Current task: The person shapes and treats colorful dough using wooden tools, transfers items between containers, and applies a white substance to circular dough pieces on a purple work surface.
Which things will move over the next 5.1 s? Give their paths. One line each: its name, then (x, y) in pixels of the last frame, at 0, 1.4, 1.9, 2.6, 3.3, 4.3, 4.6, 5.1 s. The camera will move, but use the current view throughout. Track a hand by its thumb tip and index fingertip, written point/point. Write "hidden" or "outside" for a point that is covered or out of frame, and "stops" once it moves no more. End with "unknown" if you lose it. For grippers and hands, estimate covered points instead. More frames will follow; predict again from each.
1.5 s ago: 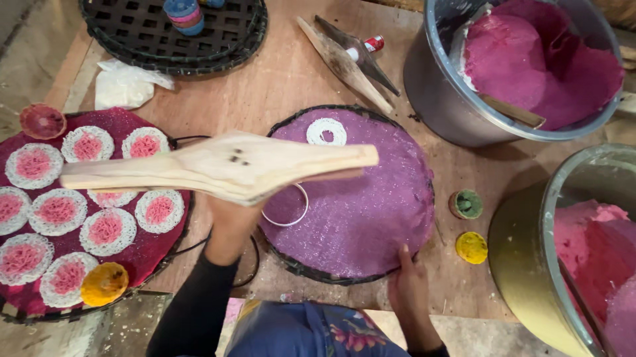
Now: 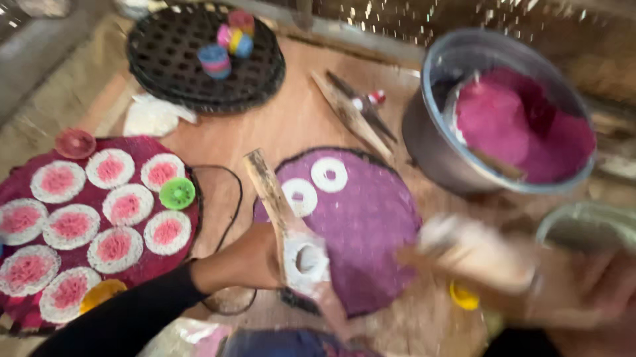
wooden press plunger with pale handle: (517, 273) (336, 147) (363, 134) (325, 125) (284, 139) (326, 264) (435, 236) (438, 264)
wooden press with brass barrel: (306, 260) (364, 198) (374, 188) (387, 161) (329, 164) (230, 180) (266, 177) (316, 260)
wooden-handled knife: (487, 161) (485, 120) (510, 136) (455, 182) (394, 207) (484, 144) stops
left hand: (312, 280)/(321, 252) (350, 185)/(348, 169) (380, 168)/(364, 146) (380, 149)/(363, 131) (331, 139)/(297, 122) (254, 187)/(285, 157) (301, 183)/(296, 169) (319, 284)/(310, 258)
right hand: (403, 281)/(402, 283) (493, 124)/(489, 125) (507, 135)/(500, 133) (472, 192)/(463, 176) (406, 230)/(415, 210) (394, 220)/(297, 239) (462, 230)/(406, 201) (402, 301)/(455, 227)

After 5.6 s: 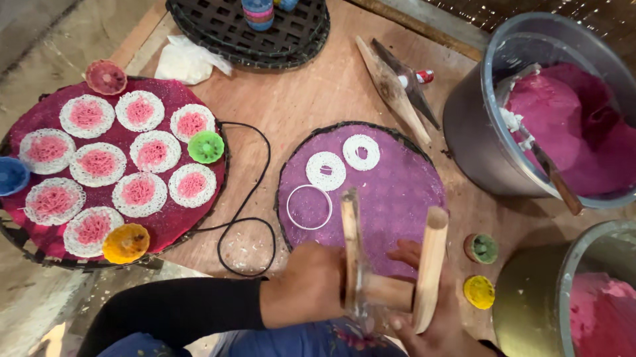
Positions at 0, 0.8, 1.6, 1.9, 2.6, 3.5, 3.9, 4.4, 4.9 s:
wooden press plunger with pale handle: (422, 283) (403, 201) (350, 172) (343, 177) (356, 173) (384, 159) (287, 142) stops
wooden press with brass barrel: (356, 278) (350, 208) (321, 189) (315, 189) (332, 185) (343, 168) (280, 182) (277, 181) (275, 179)
left hand: (358, 298)/(354, 274) (346, 239)/(352, 208) (231, 111)/(259, 125) (233, 115)/(257, 133) (256, 110)/(269, 130) (327, 198)/(335, 146) (305, 174)/(291, 146) (302, 178)/(285, 150) (305, 182)/(288, 153)
right hand: (390, 315)/(427, 246) (426, 246)/(402, 256) (393, 192)/(379, 195) (381, 197)/(378, 208) (387, 198)/(410, 206) (401, 188)/(405, 192) (309, 211)/(301, 198) (311, 231)/(305, 182) (319, 230)/(315, 179)

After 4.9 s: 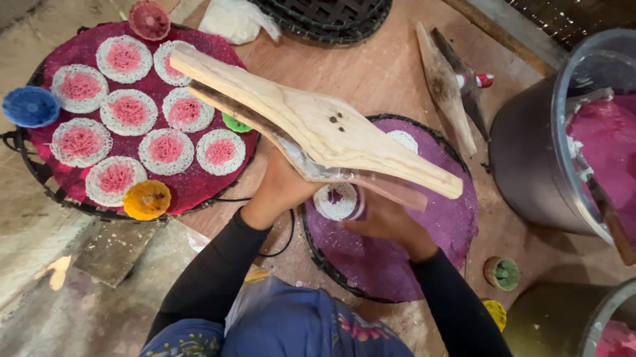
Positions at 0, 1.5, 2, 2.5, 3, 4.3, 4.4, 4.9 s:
wooden press plunger with pale handle: (326, 127) (543, 257) (472, 243) (407, 200) (389, 197) (409, 188) (423, 187) (361, 155)
wooden press with brass barrel: (310, 164) (508, 236) (434, 225) (379, 211) (366, 208) (385, 195) (397, 193) (349, 189)
thin white ring mold: (343, 200) (351, 211) (351, 211) (351, 211) (351, 211) (351, 211) (351, 211) (356, 216)
left hand: (341, 173)/(329, 138) (324, 143)/(313, 145) (437, 131)/(458, 89) (337, 98)/(349, 132) (318, 112)/(323, 141) (329, 98)/(358, 112) (365, 117)/(395, 116) (374, 188)/(360, 144)
right hand: (342, 223)/(349, 170) (460, 271)/(467, 257) (456, 316)/(440, 286) (435, 228)/(409, 248) (407, 223)/(415, 252) (429, 217)/(443, 235) (440, 218)/(441, 234) (348, 238)/(371, 195)

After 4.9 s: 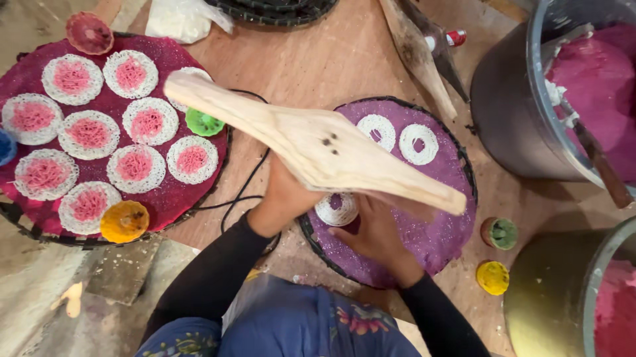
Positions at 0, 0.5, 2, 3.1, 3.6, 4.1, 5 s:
wooden press plunger with pale handle: (323, 147) (291, 145) outside (359, 75) (367, 60) (335, 89) (329, 48)
wooden press with brass barrel: (316, 183) (287, 181) (338, 223) (382, 143) (423, 116) (396, 157) (396, 104)
thin white ring mold: (337, 205) (366, 216) (361, 247) stops
wooden-handled knife: (588, 144) (588, 144) (588, 144) outside (560, 191) (461, 215) (457, 223)
left hand: (342, 178)/(320, 135) (319, 175)/(298, 139) (327, 243)/(313, 218) (394, 134)/(378, 93) (453, 120)/(405, 62) (413, 132)/(394, 122) (422, 80)/(363, 46)
right hand: (330, 230)/(347, 183) (355, 239)/(376, 189) (494, 327)/(546, 329) outside (518, 233)/(535, 200) (465, 235)/(446, 187) (447, 238)/(456, 207)

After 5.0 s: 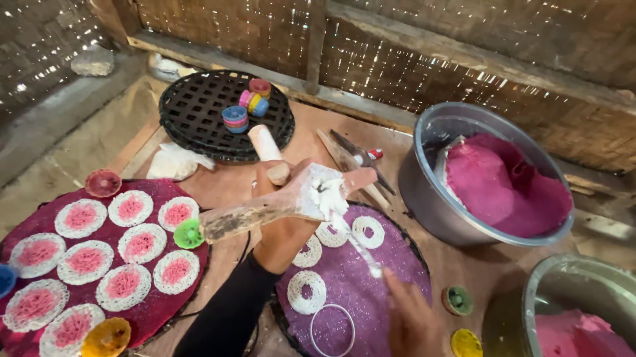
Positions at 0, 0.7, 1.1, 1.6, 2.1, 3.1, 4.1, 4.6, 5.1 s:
wooden press plunger with pale handle: (273, 169) (293, 173) (347, 273) (457, 269) (430, 302) (467, 222) (442, 276) (323, 232) (315, 243)
wooden press with brass barrel: (318, 193) (297, 218) (275, 204) (318, 241) (337, 298) (439, 219) (406, 269) (298, 255) (295, 258)
wooden-handled knife: (370, 260) (465, 202) (487, 215) stops
round tray with purple cloth: (350, 288) (350, 288) (350, 288) (350, 288) (350, 288) (352, 282) (341, 269) stops
left hand: (330, 179)/(292, 165) (318, 199)/(299, 176) (283, 239)/(302, 210) (330, 238)/(326, 225) (347, 316)/(341, 283) (291, 328)/(266, 298) (297, 206)/(276, 179) (218, 183)/(267, 175) (229, 194)/(244, 208)
right hand: (391, 292)/(387, 263) (480, 232)/(477, 231) (417, 229)/(414, 220) (451, 282)/(422, 261) (408, 321)/(431, 275) (426, 264)/(427, 249) (412, 338)/(410, 320) (372, 258)/(353, 281) (348, 270)/(352, 277)

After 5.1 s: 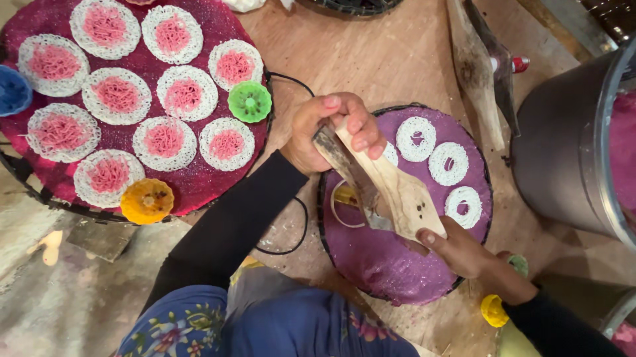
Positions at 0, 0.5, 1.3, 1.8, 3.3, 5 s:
wooden press plunger with pale handle: (407, 198) (419, 199) (409, 201) (421, 184) (488, 340) hidden
wooden press with brass barrel: (375, 203) (389, 209) (381, 211) (381, 200) (462, 302) hidden
wooden-handled knife: (629, 239) (629, 239) (629, 239) (629, 239) (629, 239) outside
left hand: (333, 101)/(347, 131) (336, 103)/(344, 131) (322, 98)/(349, 123) (417, 232)/(425, 179) (524, 331)/(572, 322) unknown
right hand: (422, 232)/(415, 230) (437, 230)/(453, 248) (431, 237)/(445, 257) (419, 244)/(409, 223) outside/(635, 258) (635, 204)/outside

